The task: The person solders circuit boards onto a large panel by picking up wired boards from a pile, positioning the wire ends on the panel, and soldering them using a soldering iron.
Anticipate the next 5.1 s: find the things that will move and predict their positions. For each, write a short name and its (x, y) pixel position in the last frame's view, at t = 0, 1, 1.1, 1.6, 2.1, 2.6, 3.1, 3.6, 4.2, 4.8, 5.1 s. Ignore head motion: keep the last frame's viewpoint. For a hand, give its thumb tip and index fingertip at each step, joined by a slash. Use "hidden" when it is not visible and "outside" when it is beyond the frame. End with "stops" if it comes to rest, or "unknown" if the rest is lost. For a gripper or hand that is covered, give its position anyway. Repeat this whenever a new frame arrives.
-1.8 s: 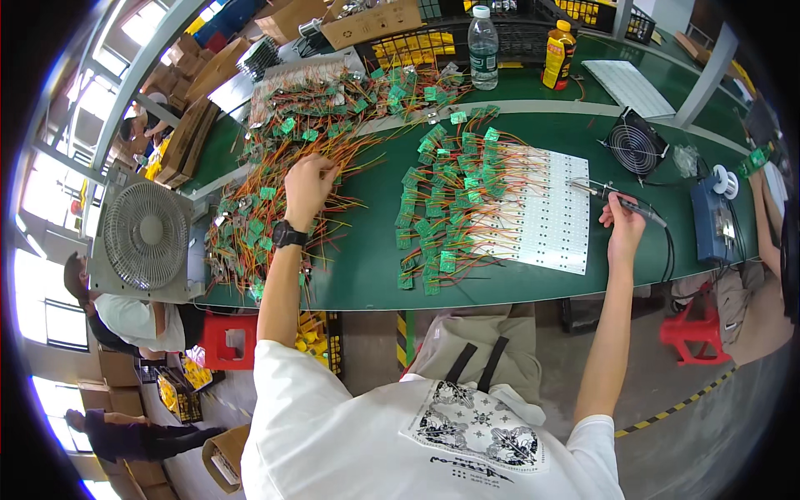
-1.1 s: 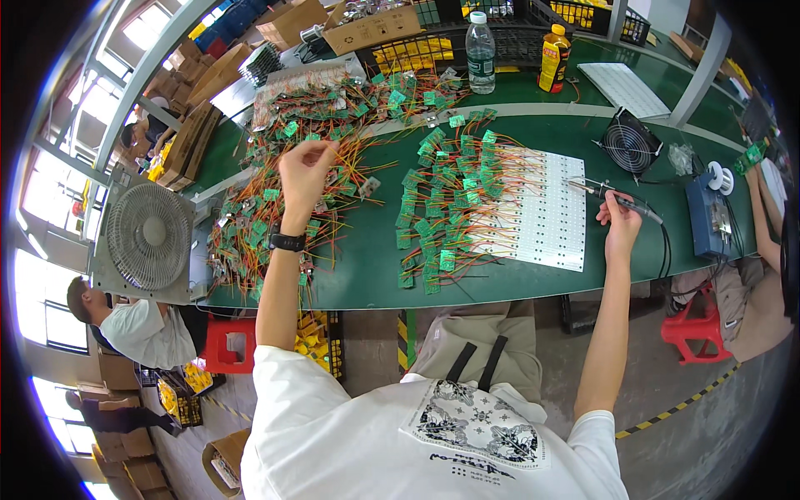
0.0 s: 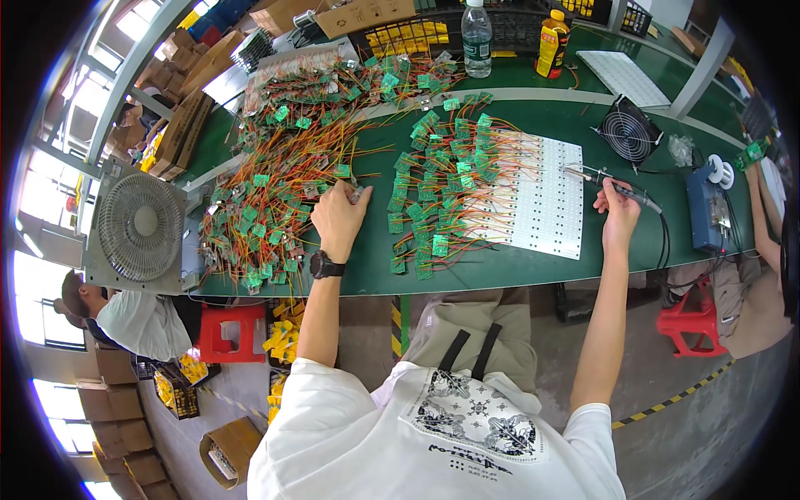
small green circuit board with wires: (355, 194) (308, 172) (330, 166) hidden hidden hidden hidden hidden hidden hidden hidden
left hand: (371, 192)/(348, 198) (325, 163)/(326, 153) (347, 157)/(352, 149) (507, 159)/(515, 154) (536, 187)/(536, 186) (531, 190)/(533, 187) (530, 187)/(529, 185) stops
right hand: (607, 181)/(605, 180) (608, 181)/(606, 182) (608, 182)/(608, 182) (606, 183)/(606, 181) (608, 184)/(608, 182) (611, 186)/(611, 181) (609, 191)/(610, 185) (603, 196)/(602, 189) stops

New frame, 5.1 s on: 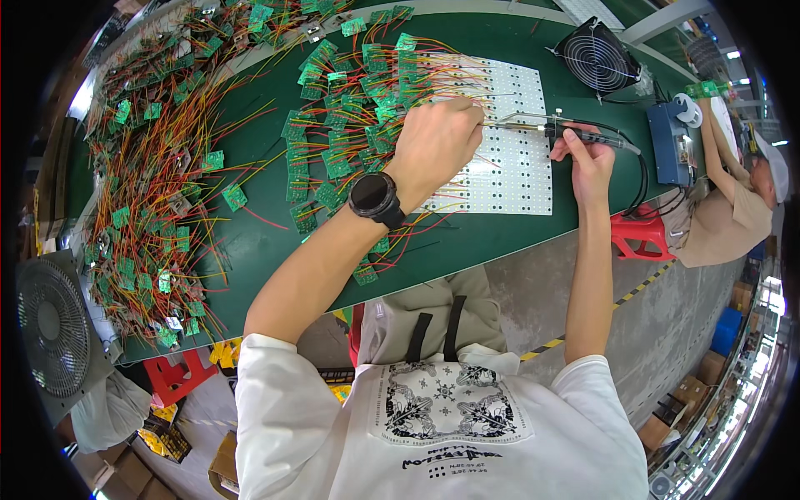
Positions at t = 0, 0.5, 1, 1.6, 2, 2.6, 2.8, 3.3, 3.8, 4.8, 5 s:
small green circuit board with wires: (234, 196) (234, 196) (234, 196) (234, 196) (234, 196) (234, 196) (234, 196) (234, 196) (234, 196) (249, 199) (289, 196)
left hand: (475, 127)/(472, 125) (480, 124)/(476, 122) (500, 139)/(488, 136) (482, 134)/(482, 130) (477, 132)/(477, 128) (477, 131)/(477, 128) (478, 132)/(476, 129) (477, 132)/(475, 129) (352, 139)/(354, 110) (233, 185)/(236, 182) (272, 160)/(279, 145)

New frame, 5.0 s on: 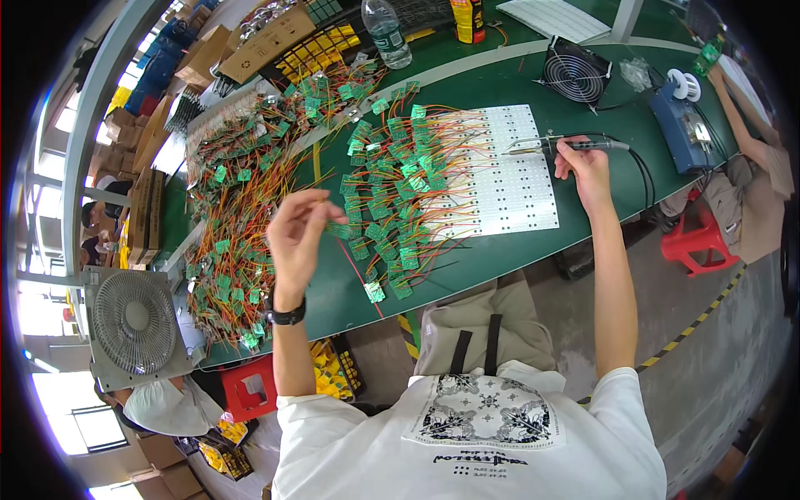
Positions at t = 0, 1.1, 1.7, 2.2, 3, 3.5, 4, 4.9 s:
left hand: (326, 207)/(330, 197) (473, 179)/(472, 174) (471, 178)/(468, 175) (471, 179)/(468, 174) (472, 186)/(478, 175) (477, 199)/(479, 194) (467, 187)/(469, 182) (466, 186)/(469, 181)

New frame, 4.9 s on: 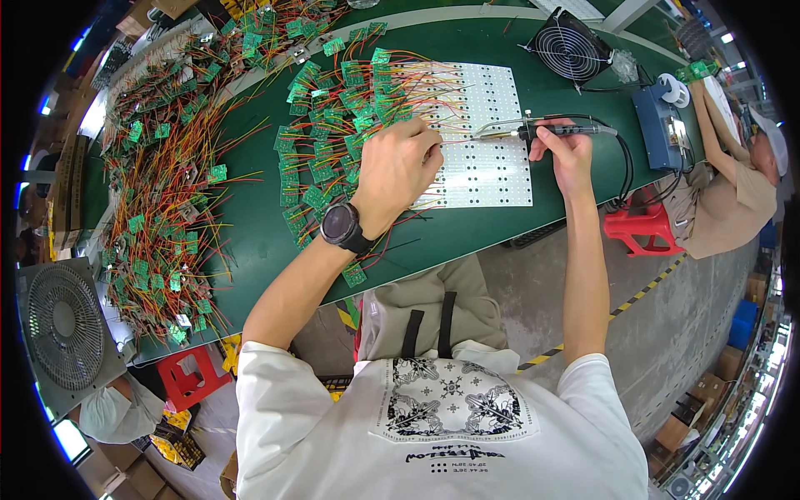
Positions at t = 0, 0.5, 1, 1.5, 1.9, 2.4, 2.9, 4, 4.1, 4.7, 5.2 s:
soldering iron: (558, 129) (558, 129) (562, 128) (570, 118) (568, 116) (569, 115) hidden (577, 117) stops
small green circuit board with wires: (218, 172) (218, 172) (218, 172) (218, 172) (219, 174) (224, 165) (259, 212) hidden hidden (234, 211) (357, 142)
left hand: (432, 149)/(435, 143) (432, 148)/(435, 142) (434, 149)/(437, 144) (428, 139)/(435, 115) (222, 173)/(204, 173) (218, 160)/(208, 172) (249, 209)/(232, 193) (252, 222)/(254, 211) (249, 221)/(252, 210) (234, 200)/(218, 186) (390, 122)/(398, 117)
right hand: (541, 131)/(538, 122) (540, 131)/(538, 123) (548, 128)/(544, 120) (563, 115)/(561, 112) stops

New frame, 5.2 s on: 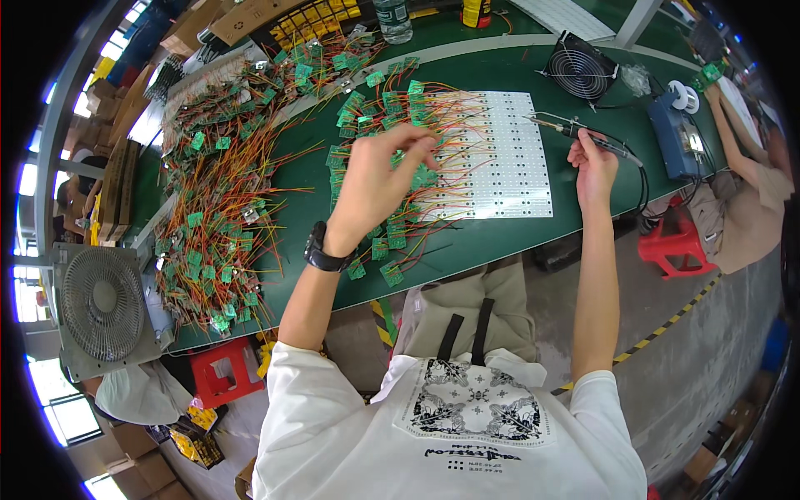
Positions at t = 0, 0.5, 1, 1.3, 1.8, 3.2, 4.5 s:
soldering iron: (592, 136) (592, 139) (592, 140) (591, 144) (581, 158) (584, 153) (582, 163)
left hand: (424, 142)/(430, 138) (486, 162)/(484, 170) (486, 173)/(480, 175) (487, 166)/(483, 166) (483, 167)/(480, 166) (492, 161)/(489, 160) (487, 170)/(482, 169)
right hand: (583, 132)/(580, 132) (580, 135)/(578, 132) (581, 136)/(579, 134) (578, 140)/(576, 136) (567, 159)/(565, 152) (576, 152)/(571, 147) (566, 164)/(564, 155)

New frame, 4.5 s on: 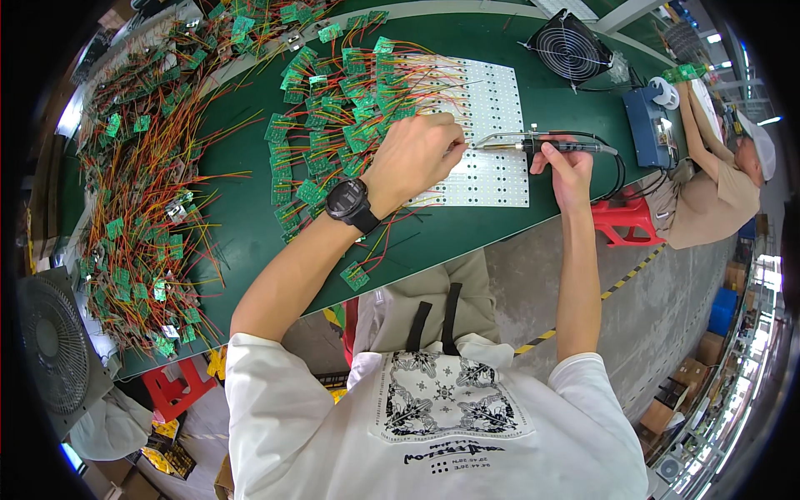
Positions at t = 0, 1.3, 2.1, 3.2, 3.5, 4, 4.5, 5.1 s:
soldering iron: (562, 146) (581, 138) stops
small green circuit board with wires: hidden hidden hidden (255, 170) (249, 180) (203, 187) (244, 227) (267, 254)
small green circuit board with wires: hidden hidden hidden (225, 192) (234, 193) (235, 206) stops
left hand: (462, 148)/(454, 145) (461, 148)/(452, 146) (212, 218)/(207, 204) (249, 176)/(235, 162) (262, 186)/(249, 168) (220, 174)/(215, 163) (225, 228)/(239, 205) (252, 238)/(265, 233)
right hand: (545, 146)/(542, 135) (571, 130)/(569, 126) (568, 128)/(566, 124) (565, 129)/(561, 125) (564, 129)/(560, 125) (564, 130)/(560, 125) (569, 130)/(564, 126) (570, 132)/(565, 126)

